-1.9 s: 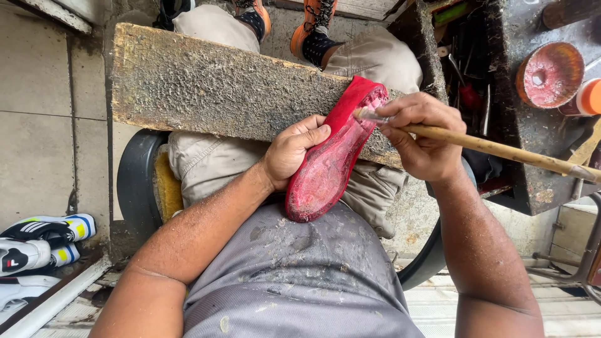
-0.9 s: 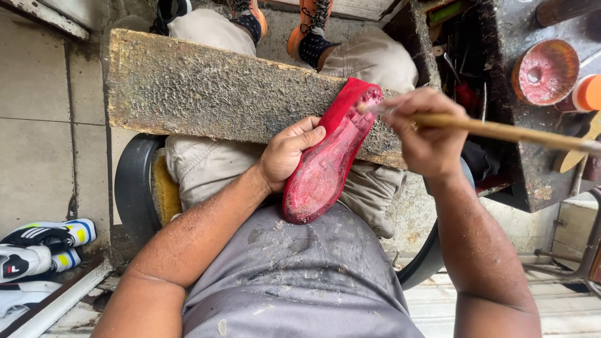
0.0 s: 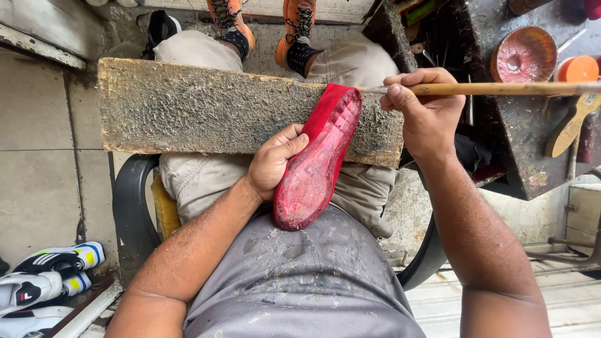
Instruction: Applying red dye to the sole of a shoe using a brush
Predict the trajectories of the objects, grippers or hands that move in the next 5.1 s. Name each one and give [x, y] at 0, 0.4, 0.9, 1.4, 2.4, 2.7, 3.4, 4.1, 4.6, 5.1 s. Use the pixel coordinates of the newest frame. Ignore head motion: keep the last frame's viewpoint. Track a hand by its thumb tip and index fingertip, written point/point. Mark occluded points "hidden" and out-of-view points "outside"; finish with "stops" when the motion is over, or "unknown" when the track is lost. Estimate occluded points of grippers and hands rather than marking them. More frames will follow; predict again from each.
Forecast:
long wooden-handled brush: [484, 89] [472, 96] [543, 122] outside [449, 153] [437, 153] [436, 128] [408, 204] [427, 177] [437, 152]
right hand: [389, 86]/[402, 85] [377, 95]/[392, 92] [401, 129]/[413, 134] [551, 64]/[560, 52] [399, 153]/[402, 146] [358, 155]/[375, 147] [361, 127]/[380, 125] [323, 182]/[341, 181] [340, 154]/[354, 162] [349, 127]/[367, 131]

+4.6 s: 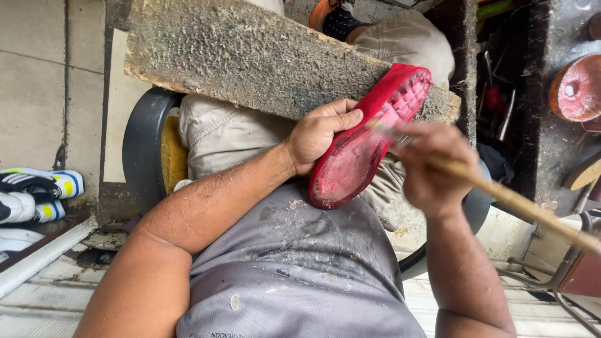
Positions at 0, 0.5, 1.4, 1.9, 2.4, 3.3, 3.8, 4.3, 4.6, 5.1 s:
red shoe: [366, 137] [367, 138] [367, 138] [369, 139] [369, 139] [380, 143] [363, 146] [361, 150] [364, 146] [362, 145]
long wooden-handled brush: [488, 186] [507, 162] [546, 114] [558, 100] [518, 124] outside outside outside [504, 219] [450, 227]
left hand: [361, 116]/[369, 116] [360, 116]/[368, 114] [363, 119]/[371, 92] [363, 120]/[371, 90] [360, 120]/[368, 90] [357, 131]/[369, 129] [345, 128]/[359, 130] [346, 133]/[352, 140] stops
right hand: [395, 141]/[408, 153] [414, 114]/[431, 124] [450, 86]/[473, 91] [457, 82]/[483, 83] [427, 118]/[449, 116] outside outside outside [477, 197]/[464, 191] [353, 193]/[374, 187]

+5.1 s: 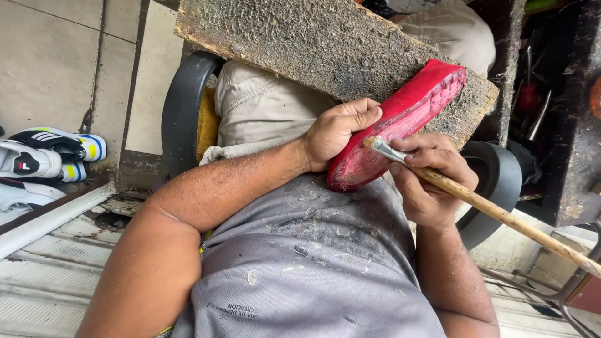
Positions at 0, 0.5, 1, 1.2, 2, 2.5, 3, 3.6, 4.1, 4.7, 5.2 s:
red shoe: [397, 124] [394, 127] [396, 123] [396, 123] [397, 127] [394, 129] [392, 130] [395, 133] [398, 131] [401, 129] [416, 139]
long wooden-handled brush: [484, 205] [510, 182] [467, 225] [460, 235] [498, 204] [536, 165] [579, 142] outside [528, 147] [477, 212] outside
left hand: [378, 112]/[386, 118] [378, 114]/[386, 120] [382, 112]/[387, 120] [382, 112]/[389, 119] [381, 114]/[390, 118] [377, 114]/[390, 112] [376, 115]/[392, 111] [379, 119]/[396, 113] [381, 118]/[398, 114] [385, 117]/[401, 113] [385, 144]/[398, 140]
right hand: [387, 167]/[408, 163] [435, 136]/[451, 141] [376, 180]/[385, 187] [371, 183]/[377, 193] [411, 145]/[427, 157] [448, 118]/[463, 128] [483, 91]/[502, 100] [491, 92]/[512, 89] [440, 130]/[460, 126] [384, 182]/[400, 184] outside

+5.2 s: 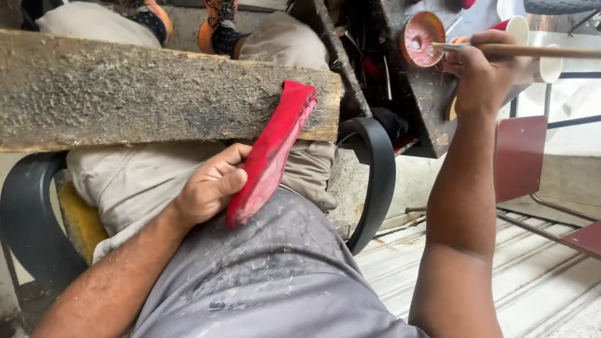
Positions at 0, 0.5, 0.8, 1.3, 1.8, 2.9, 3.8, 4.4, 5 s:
red shoe: [272, 155] [257, 128] [256, 126] [261, 122] [258, 129] [261, 136] [254, 127] [257, 124] [262, 140]
long wooden-handled brush: [521, 50] [516, 23] [527, 52] [405, 138] [369, 135] [366, 147] [363, 166] [352, 167] [378, 118]
left hand: [241, 175]/[263, 160] [214, 119]/[242, 125] [217, 109]/[251, 111] [231, 80]/[254, 102] [228, 85]/[258, 109] [236, 96]/[255, 113] [222, 85]/[232, 111] [226, 88]/[240, 109] [240, 114]/[248, 131]
right hand: [459, 52]/[468, 43] [443, 34]/[449, 28] [464, 29]/[472, 36] [366, 145]/[379, 129] [289, 133]/[314, 119] [288, 147]/[309, 139] [289, 189]/[306, 168] [279, 175]/[304, 154] [302, 108]/[325, 101]

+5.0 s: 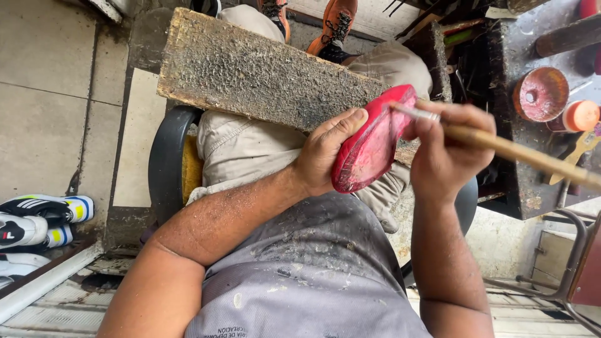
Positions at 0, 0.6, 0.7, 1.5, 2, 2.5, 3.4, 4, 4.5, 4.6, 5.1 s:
red shoe: [373, 139] [372, 139] [373, 139] [369, 130] [372, 128] [376, 131] [383, 101] [346, 76] [354, 132] [361, 140] [361, 152]
long wooden-handled brush: [498, 145] [482, 171] [480, 164] [463, 217] [466, 187] [471, 181] outside outside [597, 123] outside [562, 131]
left hand: [362, 113]/[364, 128] [365, 113]/[370, 128] [367, 111]/[370, 128] [361, 96]/[368, 108] [360, 94]/[357, 108] [362, 101]/[371, 108] [341, 158]/[364, 59] [317, 98]/[327, 13] [334, 115]/[372, 71] [345, 120]/[384, 76] [354, 136]/[398, 86]
right hand: [424, 119]/[446, 119] [409, 156]/[431, 151] [408, 156]/[432, 152] [382, 192]/[390, 194] [387, 176]/[422, 169] [387, 170]/[421, 160] [573, 104]/[584, 99] [584, 99]/outside outside [564, 136]/[585, 128] [465, 104]/[496, 101]

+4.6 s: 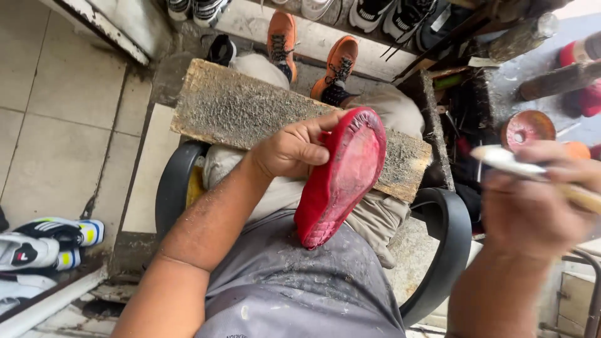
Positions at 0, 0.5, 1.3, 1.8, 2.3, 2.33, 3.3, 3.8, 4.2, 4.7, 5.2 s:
long wooden-handled brush: [568, 191] [503, 178] [472, 202] [492, 200] [490, 189] [488, 185] [450, 204] [444, 209] [452, 204] [462, 197] [486, 182]
left hand: [326, 159]/[363, 120] [333, 174]/[375, 129] [336, 172]/[376, 135] [335, 172]/[377, 139] [339, 171]/[378, 140] [340, 171]/[378, 140] [346, 156]/[374, 131] [344, 150]/[371, 129] [345, 152]/[370, 132] [343, 154]/[370, 129] [330, 157]/[362, 129]
right hand: [531, 178]/[549, 171] [421, 150]/[447, 149] [387, 172]/[412, 175] [411, 170]/[430, 166] [410, 169]/[429, 166] [412, 166]/[433, 162] [381, 190]/[377, 199] [371, 196]/[368, 203] [380, 174]/[378, 186] [382, 177]/[386, 179] [395, 164]/[411, 166]

